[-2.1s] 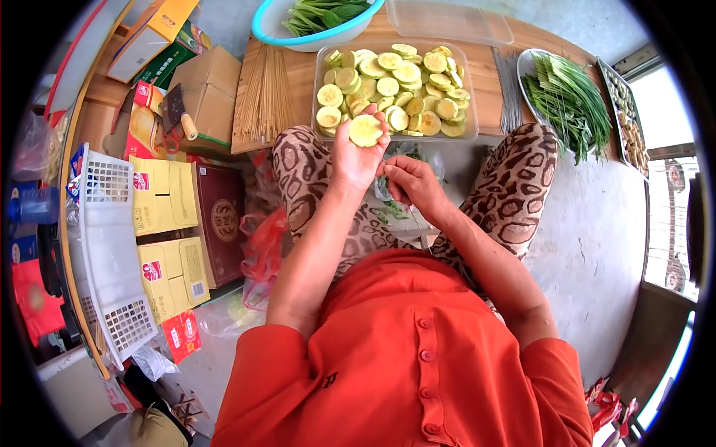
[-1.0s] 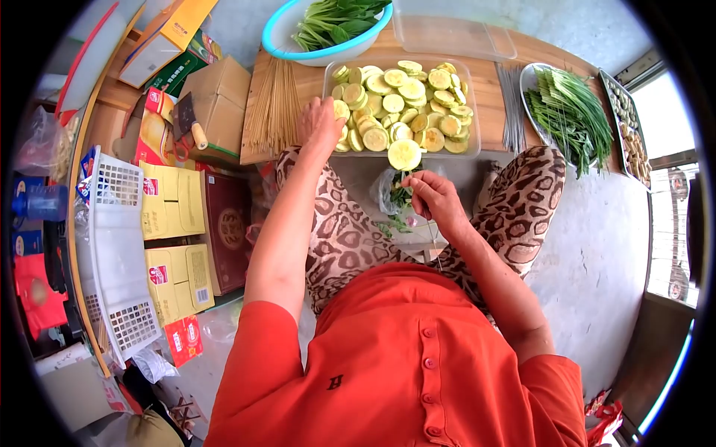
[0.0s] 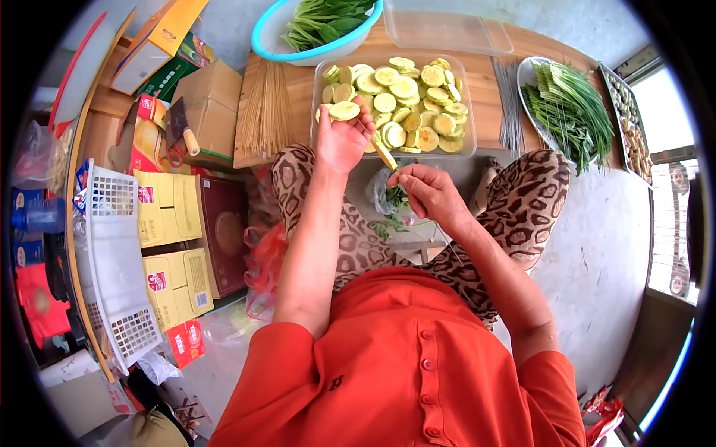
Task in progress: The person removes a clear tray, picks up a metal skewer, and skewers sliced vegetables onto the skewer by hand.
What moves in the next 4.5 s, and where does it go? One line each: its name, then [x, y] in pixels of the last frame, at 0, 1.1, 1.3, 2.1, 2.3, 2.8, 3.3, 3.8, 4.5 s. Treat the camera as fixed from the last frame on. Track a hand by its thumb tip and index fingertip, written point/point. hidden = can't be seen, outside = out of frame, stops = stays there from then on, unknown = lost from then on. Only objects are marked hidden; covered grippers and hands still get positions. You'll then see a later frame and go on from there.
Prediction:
thin metal skewer: [418, 201] [421, 206] [421, 206] [424, 207] [424, 205] [423, 189] [415, 179] stops
round zucchini slice: [384, 153] [386, 157] [386, 157] [391, 156] [391, 152] [399, 145] [393, 140] [398, 145] [403, 153]
round zucchini slice: [343, 111] [352, 114] [353, 114] [361, 113] [365, 113] [381, 114] [373, 108] [380, 112] [385, 119]
left hand: [322, 107]/[362, 99] [337, 109]/[364, 97] [337, 108]/[364, 95] [346, 107]/[375, 96] [350, 108]/[379, 97] [364, 105]/[396, 99] [348, 102]/[387, 88] [356, 106]/[389, 90] [360, 111]/[397, 101]
right hand: [405, 178]/[395, 188] [405, 181]/[393, 191] [406, 181]/[392, 191] [409, 181]/[396, 189] [409, 178]/[396, 187] [416, 170]/[403, 179] [410, 177]/[402, 169] [415, 181]/[406, 175] [415, 180]/[406, 181]

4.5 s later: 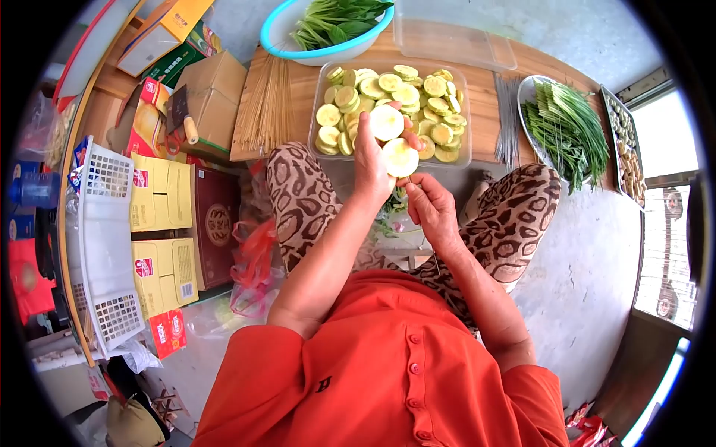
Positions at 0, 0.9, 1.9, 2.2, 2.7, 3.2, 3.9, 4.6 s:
thin metal skewer: [412, 188] hidden [389, 167] [450, 137] [493, 49] [493, 51] [491, 59] [491, 59]
round zucchini slice: [399, 158] [388, 156] [360, 134] [418, 85] [476, 32] [479, 36] stops
round zucchini slice: [385, 123] [371, 122] [345, 110] [406, 59] [472, 21] [477, 27] [477, 34] [477, 34]
left hand: [362, 113]/[398, 107] [352, 117]/[385, 108] [307, 115]/[338, 103] [359, 133]/[365, 128] [397, 166]/[400, 158] [407, 173]/[410, 166] [407, 187]/[412, 182] [409, 167]/[416, 165]

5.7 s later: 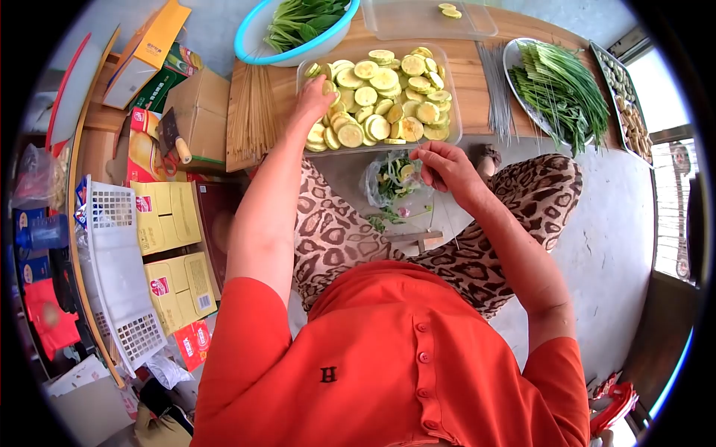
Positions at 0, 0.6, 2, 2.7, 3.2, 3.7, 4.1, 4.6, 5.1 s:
thin metal skewer: [435, 184] [412, 196] [407, 196] [407, 193] [408, 191] [411, 188] [418, 186] [431, 159] [438, 163]
round zucchini slice: [328, 87] [330, 106] [340, 109] [347, 109] [355, 113] [368, 117] [384, 123] [412, 98] [420, 103]
left hand: [336, 93]/[322, 75] [309, 105]/[335, 94] [322, 109]/[344, 95] [329, 109]/[351, 94] [338, 112]/[358, 97] [349, 116]/[372, 101] [365, 119]/[391, 107] [336, 115]/[339, 103] [346, 130]/[342, 122]
right hand: [421, 152]/[414, 161] [397, 170]/[385, 174] [391, 173]/[381, 177] unknown

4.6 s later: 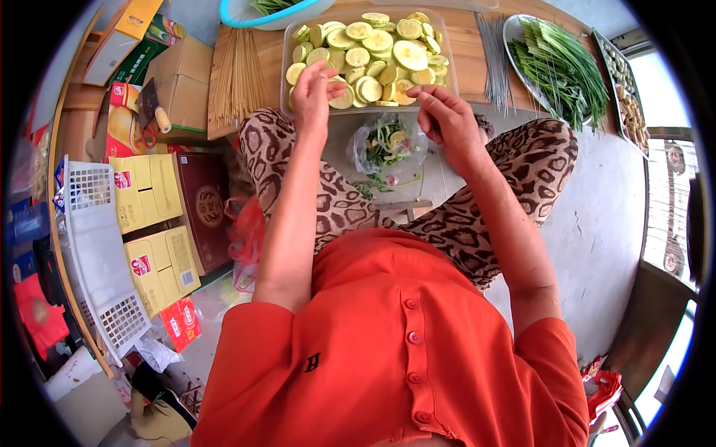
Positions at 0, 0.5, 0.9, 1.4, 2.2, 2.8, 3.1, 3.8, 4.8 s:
thin metal skewer: [428, 120] [439, 124] [436, 129] [404, 161] [400, 164] [400, 164] [403, 159] [396, 141] [391, 135]
round zucchini slice: [411, 55] [419, 61] [415, 66] [359, 110] [357, 115] [360, 116] [363, 110] [361, 99] [353, 96]
round zucchini slice: [341, 96] [341, 96] [349, 94] [309, 77] [321, 77] [326, 78] [338, 78] [339, 74] [329, 72]
left hand: [326, 73]/[330, 62] [336, 91]/[331, 82] [345, 92]/[337, 85] [285, 70]/[318, 60] [298, 73]/[331, 61] [302, 70]/[334, 63] [311, 71]/[347, 64] [310, 66]/[347, 52] [302, 69]/[338, 51]
right hand: [423, 96]/[408, 98] [432, 100]/[418, 103] [428, 104]/[415, 106] [390, 142]/[379, 148] [388, 147]/[378, 154] [389, 149]/[381, 155] [391, 143]/[381, 149] [397, 138]/[390, 140] [394, 137]/[388, 142]

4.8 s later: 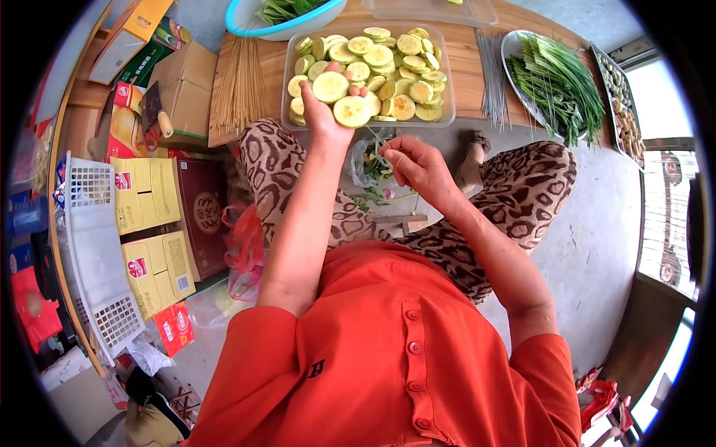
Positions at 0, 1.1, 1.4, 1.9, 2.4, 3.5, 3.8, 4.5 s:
thin metal skewer: [387, 150] [445, 18] [472, 0] [480, 6] [470, 12] [470, 12] [470, 12] hidden
thin metal skewer: hidden hidden hidden hidden hidden [412, 187] [393, 174] [426, 168]
round zucchini slice: [352, 111] [433, 13] outside outside stops
round zucchini slice: [330, 86] outside outside outside stops
left hand: [304, 82]/[339, 65] [334, 104]/[340, 98] [348, 108]/[353, 103] [355, 113]/[359, 108] [358, 119]/[362, 113] [363, 110]/[380, 111] [368, 116]/[386, 122] [322, 112]/[312, 107]
right hand: [391, 152]/[385, 157] [459, 49]/[451, 53] [475, 19]/[471, 23] [490, 20]/[492, 20] [491, 96]/[498, 96] [426, 181]/[427, 187] [394, 172]/[397, 181] [416, 143]/[413, 152]

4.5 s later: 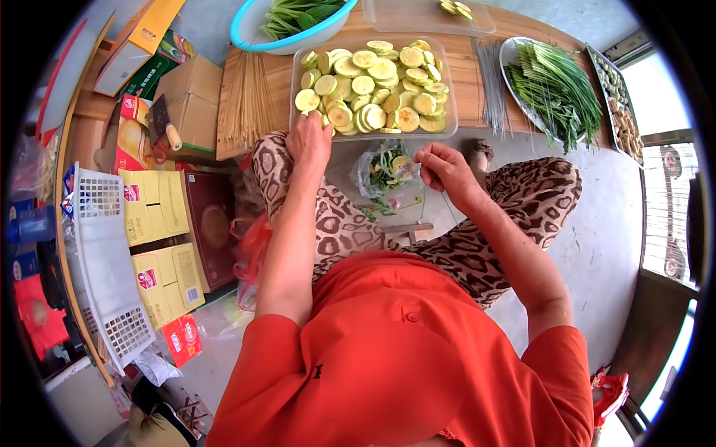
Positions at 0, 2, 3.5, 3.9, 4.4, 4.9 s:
thin metal skewer: [432, 179] hidden [373, 181] [373, 179] [387, 187] [406, 175]
round zucchini slice: [320, 121] [315, 117] [306, 116] [317, 117] [346, 127] [372, 119]
left hand: [330, 126]/[320, 121] [288, 117]/[318, 109] [278, 117]/[308, 103] [290, 116]/[319, 104] [317, 119]/[351, 114] [309, 104]/[312, 105]

